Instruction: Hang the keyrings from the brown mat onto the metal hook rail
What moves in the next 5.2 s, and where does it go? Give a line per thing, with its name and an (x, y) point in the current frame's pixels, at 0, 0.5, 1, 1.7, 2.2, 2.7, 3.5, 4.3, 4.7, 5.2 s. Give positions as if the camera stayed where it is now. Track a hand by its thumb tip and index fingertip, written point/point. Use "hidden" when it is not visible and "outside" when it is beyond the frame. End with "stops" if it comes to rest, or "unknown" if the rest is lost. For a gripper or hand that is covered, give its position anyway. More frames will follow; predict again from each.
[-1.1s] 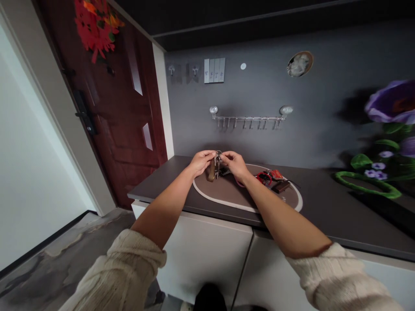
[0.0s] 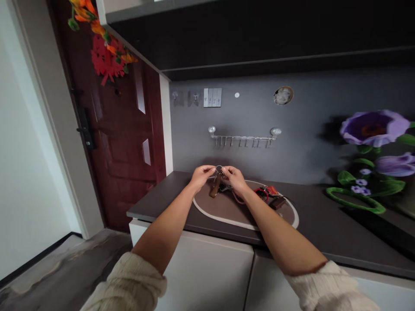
keyring with brown leather tag: (216, 182) (220, 167) (216, 153) (213, 154) (214, 157) stops
left hand: (216, 169)/(216, 167) (211, 167)/(211, 167) (208, 169)/(210, 170) (207, 168)/(209, 170) (206, 169)/(207, 170) (209, 173)/(210, 174) (212, 187)/(216, 186) (212, 180)/(214, 183) (214, 176)/(214, 177) (217, 175)/(215, 176)
right hand: (222, 168)/(221, 171) (223, 155)/(222, 158) (220, 144)/(218, 146) (218, 144)/(218, 146) (218, 147)/(218, 148) (221, 153)/(221, 153) (222, 185)/(219, 184) (221, 185)/(219, 185) (219, 180)/(217, 180) (218, 179)/(218, 180)

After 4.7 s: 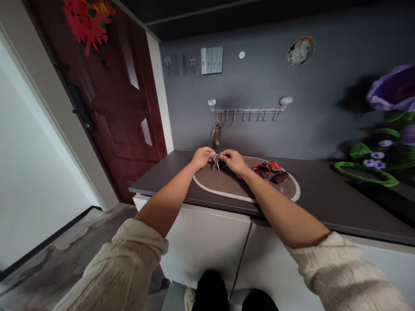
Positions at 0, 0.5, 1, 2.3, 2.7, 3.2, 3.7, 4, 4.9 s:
bunch of silver keys: (216, 162) (218, 161) (220, 158) (220, 128) stops
keyring with black-headed key: (220, 163) (220, 163) (220, 163) (220, 163) (220, 163) (220, 163) (220, 163) (220, 163) (220, 153)
left hand: (216, 153)/(215, 154) (218, 152)/(217, 152) (218, 148)/(218, 150) (214, 155)/(216, 157) (214, 155)/(216, 157) (213, 155)/(215, 156) (218, 164)/(219, 164) (217, 163)/(217, 164) (216, 151)/(214, 150)
right hand: (220, 156)/(219, 157) (219, 155)/(219, 156) (222, 153)/(223, 154) (225, 121)/(225, 120) (225, 125)/(224, 123) (226, 129)/(226, 127) (230, 145)/(231, 142) (228, 151)/(228, 148) (224, 152)/(224, 149)

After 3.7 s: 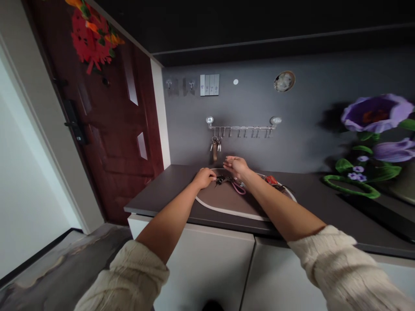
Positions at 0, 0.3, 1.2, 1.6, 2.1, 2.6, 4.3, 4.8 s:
keyring with black-headed key: (219, 180) (219, 180) (218, 169) (218, 168) (220, 168) (223, 166) hidden (225, 143)
left hand: (216, 179)/(217, 178) (215, 178)/(215, 179) (214, 166)/(212, 165) (214, 164)/(212, 164) (215, 165)/(214, 165) (218, 168)/(217, 167) (219, 169)/(219, 173) (217, 171)/(218, 173)
right hand: (227, 160)/(228, 158) (226, 166)/(226, 163) (222, 167)/(222, 164) (219, 166)/(219, 164) (222, 164)/(220, 165) (226, 161)/(224, 163) unknown

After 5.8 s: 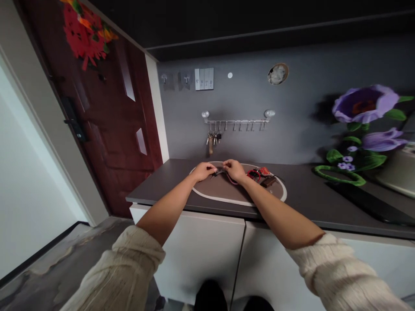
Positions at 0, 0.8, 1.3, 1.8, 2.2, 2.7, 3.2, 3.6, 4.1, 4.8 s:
keyring with small black key: (217, 173) (215, 170) (216, 166) (218, 164) (220, 158) (225, 137) stops
left hand: (217, 170)/(217, 171) (216, 165)/(216, 166) (214, 161)/(214, 161) (216, 160)/(216, 160) (216, 160)/(216, 161) (217, 163)/(218, 165) (217, 163)/(218, 165) (217, 163)/(218, 165) (218, 164)/(218, 165) (225, 169)/(223, 171)
right hand: (224, 166)/(222, 165) (222, 170)/(219, 169) (219, 163)/(217, 164) (220, 161)/(219, 163) (223, 155)/(222, 156) (228, 134)/(229, 135) (228, 131)/(228, 131) (229, 134)/(228, 133) (231, 139)/(230, 137) (233, 159)/(231, 157)

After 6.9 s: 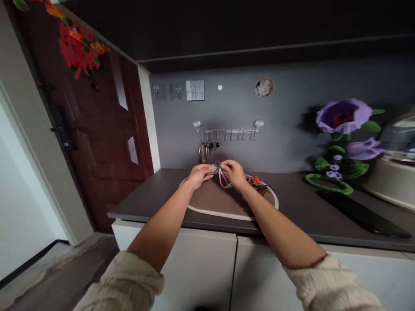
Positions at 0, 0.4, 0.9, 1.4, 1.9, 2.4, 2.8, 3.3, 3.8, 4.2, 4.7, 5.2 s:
keyring with pink loop: (221, 175) (223, 171) (224, 160) (226, 149) (226, 152) stops
keyring with small metal keys: (231, 184) (231, 184) (231, 184) (231, 184) (231, 184) (231, 184) (231, 184) (231, 184) (231, 183) (230, 182) (230, 177) (230, 176)
left hand: (213, 168)/(214, 167) (216, 169)/(217, 170) (215, 171)/(216, 175) (217, 172)/(218, 176) (217, 172)/(217, 176) (216, 173)/(217, 177) (215, 177)/(217, 177) (227, 181)/(229, 179) (228, 182)/(229, 184) (226, 178)/(227, 180) (226, 172)/(227, 172) (229, 171)/(228, 171)
right hand: (222, 165)/(220, 166) (223, 162)/(223, 164) (226, 150)/(226, 153) (228, 141)/(228, 141) (228, 144)/(227, 144) unknown

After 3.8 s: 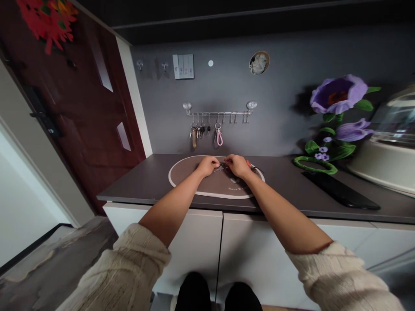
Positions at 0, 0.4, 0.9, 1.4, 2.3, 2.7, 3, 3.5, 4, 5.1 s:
keyring with small metal keys: (221, 165) (220, 165) (220, 160) (220, 158) (224, 149) (226, 130) stops
left hand: (219, 165)/(220, 167) (217, 161)/(219, 163) (217, 155)/(219, 156) (220, 154)/(220, 154) (218, 152)/(219, 154) (216, 154)/(217, 157) (215, 155)/(217, 158) (215, 156)/(216, 158) (215, 156)/(216, 158) (219, 160)/(220, 160)
right hand: (227, 163)/(224, 162) (227, 164)/(224, 162) (224, 159)/(222, 158) (223, 155)/(223, 156) (227, 147)/(227, 148) (228, 128)/(227, 127) (227, 124)/(227, 123) (227, 125)/(226, 125) (228, 128)/(227, 128) (228, 156)/(227, 157)

